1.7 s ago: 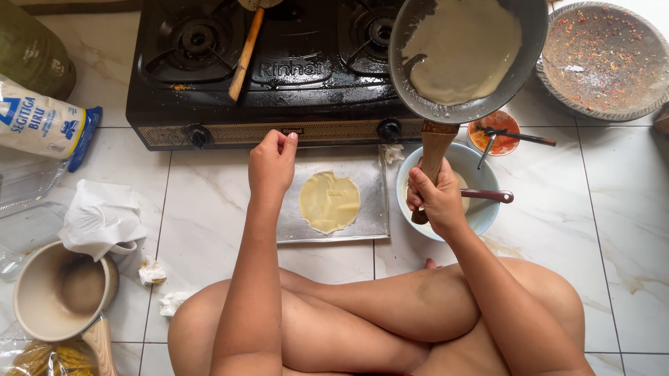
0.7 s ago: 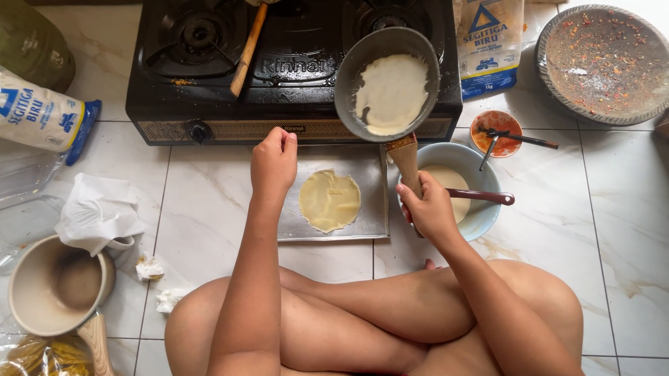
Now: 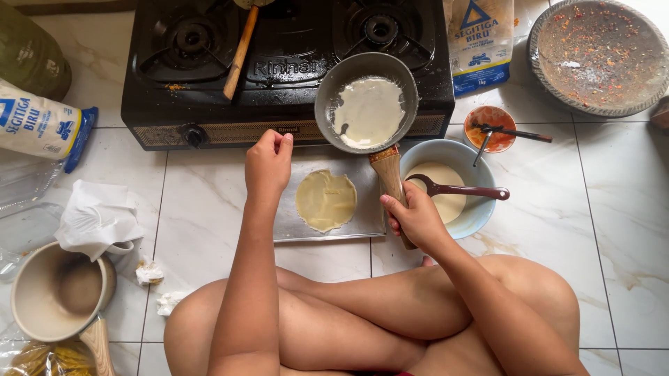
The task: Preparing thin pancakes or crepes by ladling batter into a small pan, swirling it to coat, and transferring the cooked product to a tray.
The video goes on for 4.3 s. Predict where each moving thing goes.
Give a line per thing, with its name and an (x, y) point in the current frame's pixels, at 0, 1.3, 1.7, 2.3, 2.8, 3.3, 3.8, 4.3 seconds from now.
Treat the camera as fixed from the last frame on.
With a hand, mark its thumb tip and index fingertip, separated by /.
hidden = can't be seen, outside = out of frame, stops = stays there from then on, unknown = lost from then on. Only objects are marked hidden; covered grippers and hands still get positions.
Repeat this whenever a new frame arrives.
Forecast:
small gray frying pan with wooden handle: (367, 107) (368, 114) (369, 112) (377, 126) (374, 132) (368, 138) (367, 142) (367, 107)
right hand: (386, 197)/(391, 201) (389, 193)/(389, 199) (392, 201)/(391, 196) (409, 211)/(401, 207) (405, 221)/(397, 211) (403, 222)/(394, 212) (413, 213)/(401, 214) (397, 214)/(384, 206)

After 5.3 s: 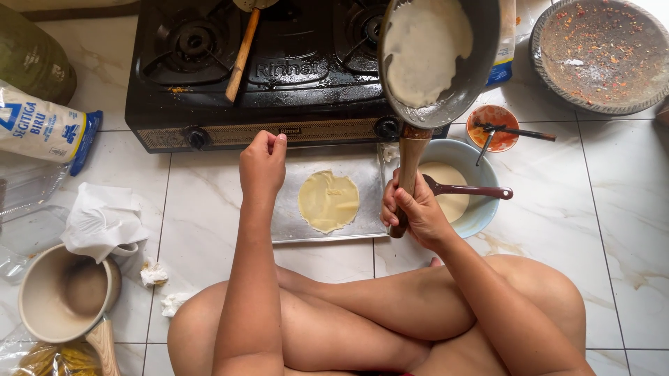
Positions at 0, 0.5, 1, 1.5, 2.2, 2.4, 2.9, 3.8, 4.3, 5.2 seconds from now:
small gray frying pan with wooden handle: (437, 60) (432, 54) (405, 55) (374, 89) (368, 113) (366, 125) (361, 171) (345, 168) (346, 113) (394, 67)
left hand: (280, 137)/(281, 151) (280, 137)/(281, 152) (280, 137)/(280, 151) (280, 136)/(280, 150) (279, 136)/(279, 149) (279, 135)/(280, 150) (276, 134)/(276, 150) (273, 133)/(272, 148) (260, 129)/(266, 145) (288, 133)/(291, 149)
right hand: (396, 189)/(394, 182) (392, 181)/(400, 175) (409, 170)/(424, 156) (415, 180)/(421, 165) (415, 206)/(412, 192) (417, 216)/(409, 206) (395, 250)/(386, 245) (387, 240)/(365, 232) (396, 245)/(365, 216) (379, 212)/(368, 175)

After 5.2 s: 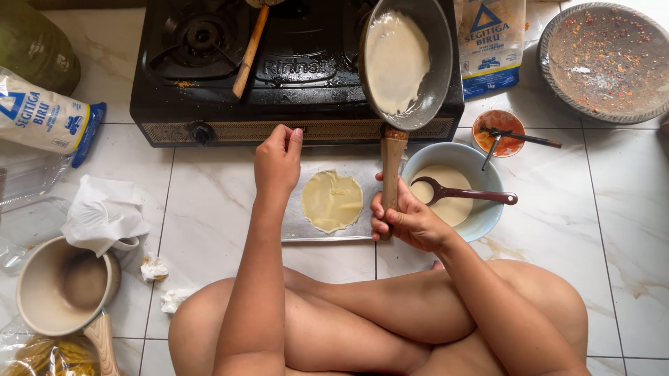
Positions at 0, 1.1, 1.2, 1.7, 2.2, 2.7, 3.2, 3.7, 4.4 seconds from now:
small gray frying pan with wooden handle: (406, 67) (406, 58) (396, 57) (361, 77) (367, 88) (360, 107) (366, 81) (351, 58) (375, 92)
left hand: (296, 130)/(298, 146) (295, 130)/(298, 147) (295, 130)/(297, 147) (292, 130)/(295, 146) (291, 128)/(294, 145) (284, 126)/(288, 143) (401, 180)/(394, 178) (328, 153)/(330, 155) (310, 176)/(309, 171)
right hand: (385, 212)/(376, 175) (392, 191)/(400, 159) (392, 189)/(399, 161) (400, 187)/(406, 161) (412, 190)/(416, 168) (416, 202)/(412, 187) (391, 195)/(386, 180) (400, 178)/(388, 174) (414, 169)/(402, 165)

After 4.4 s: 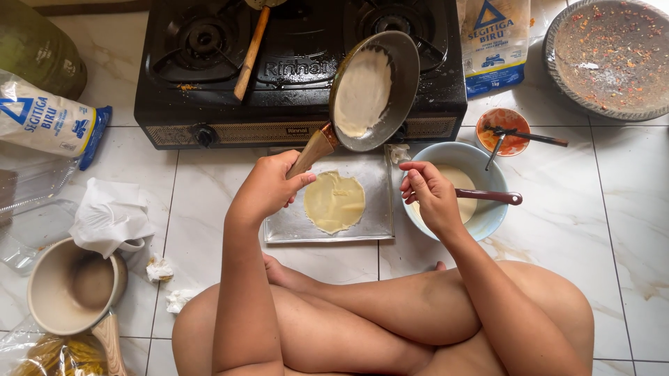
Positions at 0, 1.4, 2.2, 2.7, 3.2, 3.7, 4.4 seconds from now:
small gray frying pan with wooden handle: (373, 94) (343, 82) (328, 88) (338, 77) (349, 64) (340, 53) (349, 49)
left hand: (309, 179)/(309, 174) (327, 164)/(327, 158) (337, 157)/(335, 159) (350, 164)/(345, 154) (369, 165)/(359, 154) (364, 158)/(354, 156) (367, 164)/(360, 157)
right hand: (415, 171)/(402, 167) (397, 183)/(393, 192) stops

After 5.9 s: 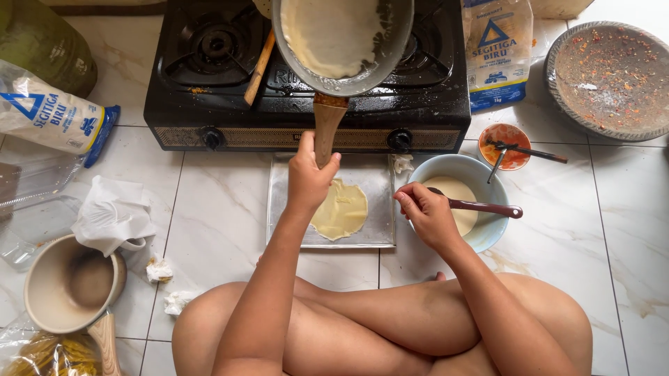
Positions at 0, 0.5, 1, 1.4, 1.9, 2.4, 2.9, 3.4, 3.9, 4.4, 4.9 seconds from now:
small gray frying pan with wooden handle: (342, 38) (354, 41) (362, 72) (371, 92) (374, 125) (364, 132) (361, 134) (366, 109) (399, 93) (406, 96) (412, 100)
left hand: (336, 156)/(327, 140) (310, 155)/(302, 135) (289, 169)/(285, 150) (297, 179)/(293, 158) (302, 196)/(293, 176) (300, 204)/(290, 186) (299, 206)/(287, 190) (310, 195)/(301, 173) (373, 188)/(363, 178) (397, 203)/(387, 184) (340, 150)/(339, 153)
right hand: (401, 194)/(396, 199) (401, 194)/(396, 199) (399, 195)/(394, 199) (399, 195)/(395, 200) (397, 196)/(393, 201) (395, 199)/(390, 203) (393, 202)/(388, 204) (391, 203)/(385, 206) (401, 190)/(390, 183) (402, 190)/(391, 180) (420, 185)/(409, 180)

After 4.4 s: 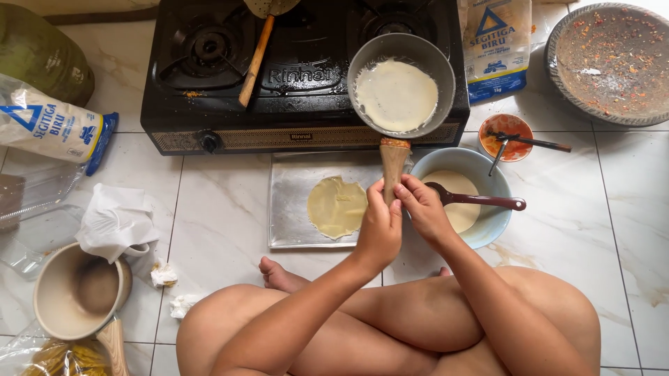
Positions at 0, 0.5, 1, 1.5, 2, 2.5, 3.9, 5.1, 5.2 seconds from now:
small gray frying pan with wooden handle: (401, 90) (407, 93) (408, 117) (394, 139) (392, 143) (387, 130) (411, 65) (392, 96) (380, 105)
left hand: (396, 199)/(386, 180) (336, 149)/(335, 151) (284, 137)/(285, 137) (282, 136)/(282, 137) (282, 136)/(282, 137) (278, 135)/(279, 136) stops
right hand: (401, 186)/(390, 176) (419, 180)/(408, 175) (460, 197)/(448, 193) (449, 223)/(447, 218) (445, 229)/(440, 219) (442, 231)/(439, 205) (416, 185)/(429, 165) (401, 204)/(400, 199) (394, 209)/(393, 204)

